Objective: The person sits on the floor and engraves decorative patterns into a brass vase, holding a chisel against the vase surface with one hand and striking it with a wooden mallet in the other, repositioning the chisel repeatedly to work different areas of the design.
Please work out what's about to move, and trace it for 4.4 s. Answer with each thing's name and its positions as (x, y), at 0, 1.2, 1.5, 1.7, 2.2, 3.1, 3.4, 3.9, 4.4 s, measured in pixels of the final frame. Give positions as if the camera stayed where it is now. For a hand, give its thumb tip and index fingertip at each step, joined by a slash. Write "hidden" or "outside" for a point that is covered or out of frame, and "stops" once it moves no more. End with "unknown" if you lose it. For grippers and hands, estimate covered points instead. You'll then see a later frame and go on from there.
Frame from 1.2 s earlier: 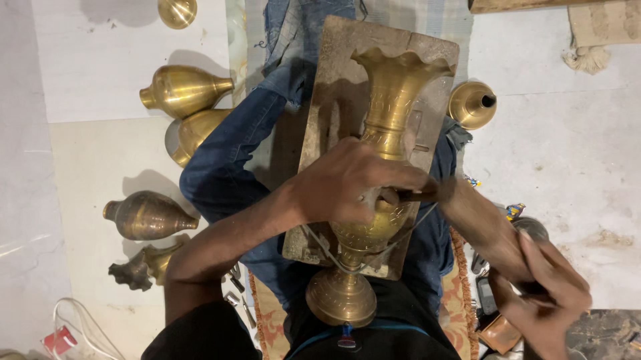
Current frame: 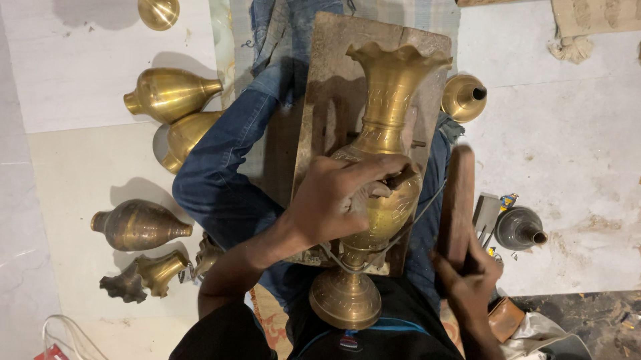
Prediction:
wooden mallet: (458, 212) (389, 134) (390, 117) (414, 100) (476, 93) (491, 197) (512, 243) (473, 275) (337, 337)
small metal chisel: (397, 180) (353, 178) (355, 176) (364, 173) (383, 162) (412, 181) (421, 193) (419, 227) (261, 188)
left hand: (369, 210)/(400, 157) (360, 205)/(347, 162) (354, 189)/(359, 168) (357, 187)/(356, 158) (366, 203)/(371, 153) (372, 193)/(414, 169) (378, 189)/(430, 186) (395, 206)/(445, 222) (278, 183)/(259, 159)
right hand: (438, 256)/(455, 232) (468, 137)/(419, 110) (474, 144)/(441, 104) (481, 159)/(467, 102) (519, 169)/(502, 94) (504, 243)/(514, 210) (488, 262)/(509, 258) (433, 270)/(461, 262) (387, 332)/(383, 297)

